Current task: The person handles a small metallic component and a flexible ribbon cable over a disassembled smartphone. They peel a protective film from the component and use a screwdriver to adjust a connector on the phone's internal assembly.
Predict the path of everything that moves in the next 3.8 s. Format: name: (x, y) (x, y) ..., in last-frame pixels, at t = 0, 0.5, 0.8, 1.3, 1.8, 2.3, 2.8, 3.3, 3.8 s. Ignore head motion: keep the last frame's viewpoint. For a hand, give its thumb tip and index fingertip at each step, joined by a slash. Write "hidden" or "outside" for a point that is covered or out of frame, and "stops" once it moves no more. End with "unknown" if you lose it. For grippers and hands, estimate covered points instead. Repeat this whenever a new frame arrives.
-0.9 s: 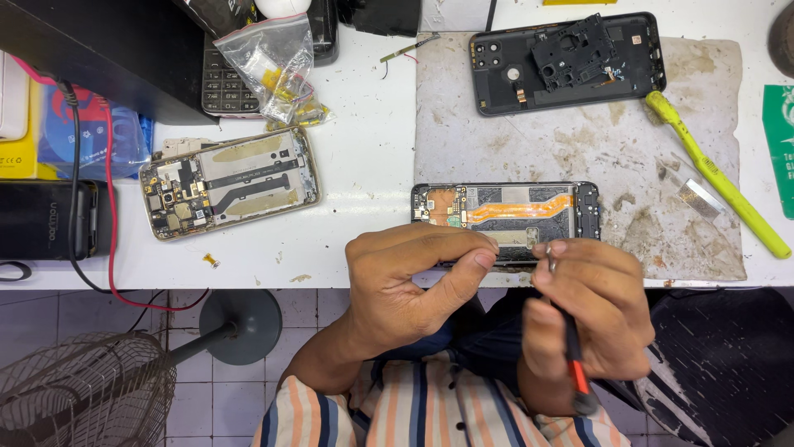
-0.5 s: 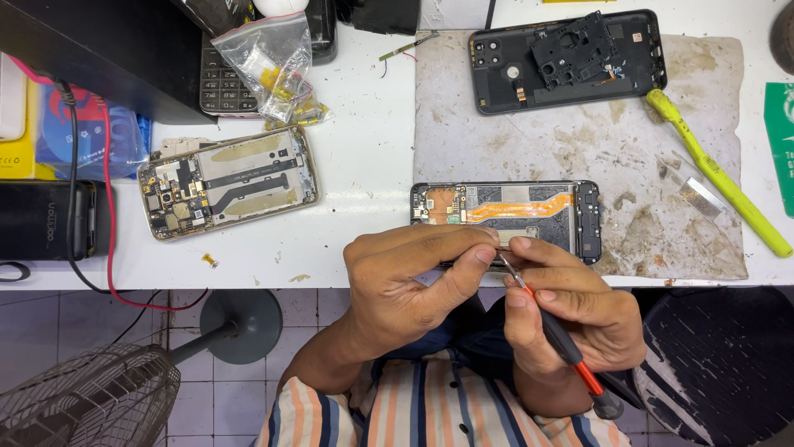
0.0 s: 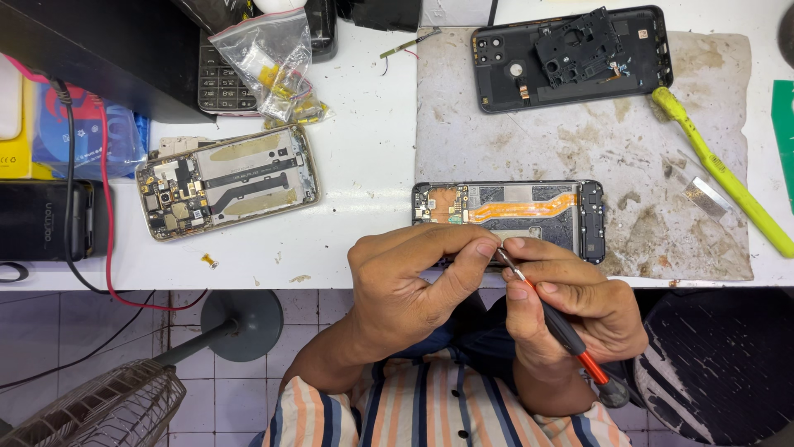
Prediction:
red and black screwdriver: (562, 330) (567, 328) (570, 328) (537, 331) (547, 318) (557, 323) (562, 330) (572, 332) (558, 335)
small metallic component: (499, 246) (498, 246) (497, 246) (495, 236) (497, 254) (498, 255) (504, 271) (508, 281) (503, 280)
left hand: (488, 245)/(490, 235) (488, 245)/(490, 233) (488, 245)/(492, 233) (481, 239)/(483, 227) (485, 246)/(485, 241) (489, 255)/(486, 235) (494, 261)/(491, 251) (501, 272)/(495, 261) (500, 274)/(494, 260)
right hand: (522, 279)/(544, 281) (519, 274)/(547, 279) (521, 271)/(549, 281) (503, 262)/(531, 280) (503, 253)/(522, 247) (511, 253)/(534, 249) (511, 270)/(524, 263) (524, 275)/(527, 268) (513, 279)/(524, 269)

